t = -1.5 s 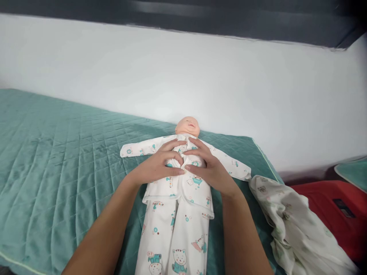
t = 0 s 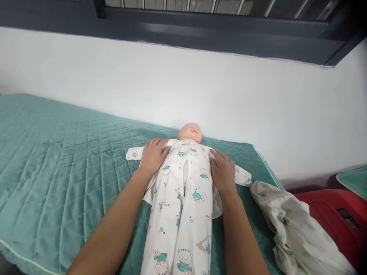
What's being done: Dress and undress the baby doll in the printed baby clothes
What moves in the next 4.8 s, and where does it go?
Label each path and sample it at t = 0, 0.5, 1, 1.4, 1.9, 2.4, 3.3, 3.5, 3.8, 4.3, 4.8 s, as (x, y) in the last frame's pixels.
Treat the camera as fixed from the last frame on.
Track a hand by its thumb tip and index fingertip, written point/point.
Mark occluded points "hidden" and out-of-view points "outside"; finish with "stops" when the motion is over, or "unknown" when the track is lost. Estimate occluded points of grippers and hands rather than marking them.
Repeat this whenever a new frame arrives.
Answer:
baby doll: (187, 159) (187, 159) (187, 159) (187, 159) (186, 164) (192, 167) (188, 164) (190, 162) (190, 162) (186, 158) (182, 155)
teal-printed baby shirt: (159, 173) (151, 170) (152, 175) (151, 172) (154, 173) (158, 175) (155, 176) (154, 176) (155, 174) (218, 180) (217, 183)
left hand: (169, 147)/(169, 141) (151, 144)/(156, 141) (159, 150)/(164, 144) (154, 147)/(156, 144) (151, 148)/(155, 140) (144, 153)/(151, 147) (148, 153)/(153, 143) (148, 153)/(153, 143) (146, 153)/(150, 142) (211, 158)/(213, 158) (217, 161)/(218, 157)
right hand: (212, 158)/(208, 150) (222, 158)/(215, 152) (204, 148)/(200, 139) (158, 149)/(156, 144) (160, 150)/(156, 144) (172, 145)/(166, 142) (194, 143)/(190, 136) (217, 161)/(216, 153) (227, 162)/(221, 153) (224, 160)/(222, 157) (231, 161)/(226, 159)

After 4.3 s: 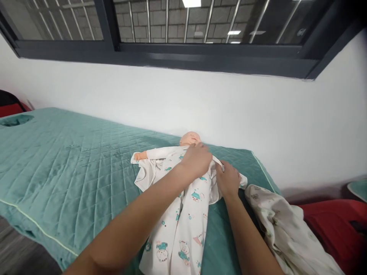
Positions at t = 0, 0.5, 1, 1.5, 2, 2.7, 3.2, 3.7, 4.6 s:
baby doll: (183, 160) (181, 159) (180, 159) (174, 152) (172, 156) (181, 159) stops
teal-printed baby pants: (181, 218) (181, 218) (181, 218) (181, 218) (181, 218) (181, 218) (181, 218) (177, 192) (175, 203)
left hand: (205, 160)/(208, 160) (213, 164)/(215, 161) (215, 165)/(217, 163) (206, 155)/(211, 153) (206, 160)/(211, 156) (162, 167)/(160, 157) (181, 147)/(179, 140) (180, 150)/(181, 146) (180, 157)/(180, 159)
right hand: (219, 164)/(218, 161) (226, 165)/(222, 163) (227, 166)/(222, 166) (231, 168)/(228, 165) (233, 168)/(233, 164) (203, 165)/(200, 172) (200, 164)/(201, 155) (193, 168)/(197, 154) (184, 171)/(188, 166)

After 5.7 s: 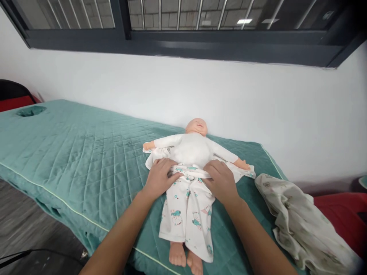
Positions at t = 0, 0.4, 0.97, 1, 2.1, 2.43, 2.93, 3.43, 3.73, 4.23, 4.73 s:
teal-printed baby pants: (188, 206) (188, 209) (189, 193) (189, 192) (186, 201) (188, 201) (186, 202) (185, 205) (186, 204) (185, 238) outside
left hand: (182, 173)/(178, 167) (180, 173)/(179, 167) (184, 158)/(183, 156) (183, 159)/(183, 157) (182, 182)/(176, 184) (182, 200)/(178, 189) (179, 192)/(173, 195) (178, 249)/(174, 200) (174, 238)/(177, 203) outside/(176, 247) unknown
right hand: (206, 171)/(204, 174) (209, 185)/(207, 184) (204, 166)/(208, 162) (204, 167)/(207, 163) (194, 194)/(202, 187) (198, 193)/(203, 192) (196, 201)/(200, 203) (196, 224)/(198, 226) (188, 262)/(195, 225) outside/(210, 274) unknown

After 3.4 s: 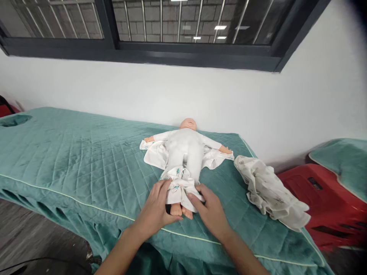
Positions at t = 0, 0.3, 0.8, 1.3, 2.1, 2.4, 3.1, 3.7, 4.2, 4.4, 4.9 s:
baby doll: (186, 147) (186, 147) (186, 147) (186, 147) (186, 147) (186, 147) (186, 147) (186, 142) (143, 129) (127, 127) (122, 129)
teal-printed baby pants: (181, 189) (181, 187) (183, 208) (179, 225) (190, 199) (194, 208) (151, 182) stops
left hand: (179, 216)/(172, 179) (175, 208)/(175, 182) (169, 226)/(177, 205) outside/(156, 226) unknown
right hand: (190, 193)/(192, 195) (186, 220)/(190, 195) (196, 223)/(201, 215) (252, 192)/(241, 243) unknown

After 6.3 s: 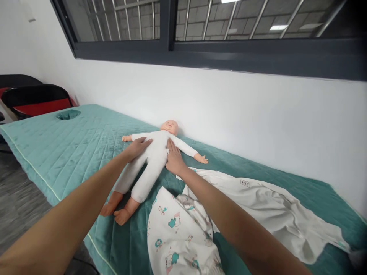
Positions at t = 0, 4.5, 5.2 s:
baby doll: (157, 148) (157, 162) (157, 162)

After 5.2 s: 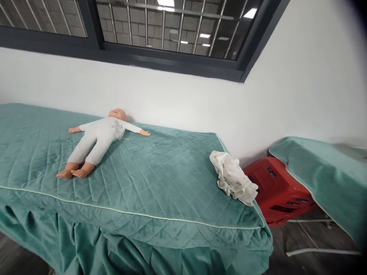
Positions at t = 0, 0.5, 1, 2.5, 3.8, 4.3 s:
cream baby shirt: (231, 176) (223, 166) (169, 167) (176, 166) (176, 166) (168, 158)
cream baby pants: (237, 184) (228, 176) (184, 159) (231, 176) hidden (238, 183)

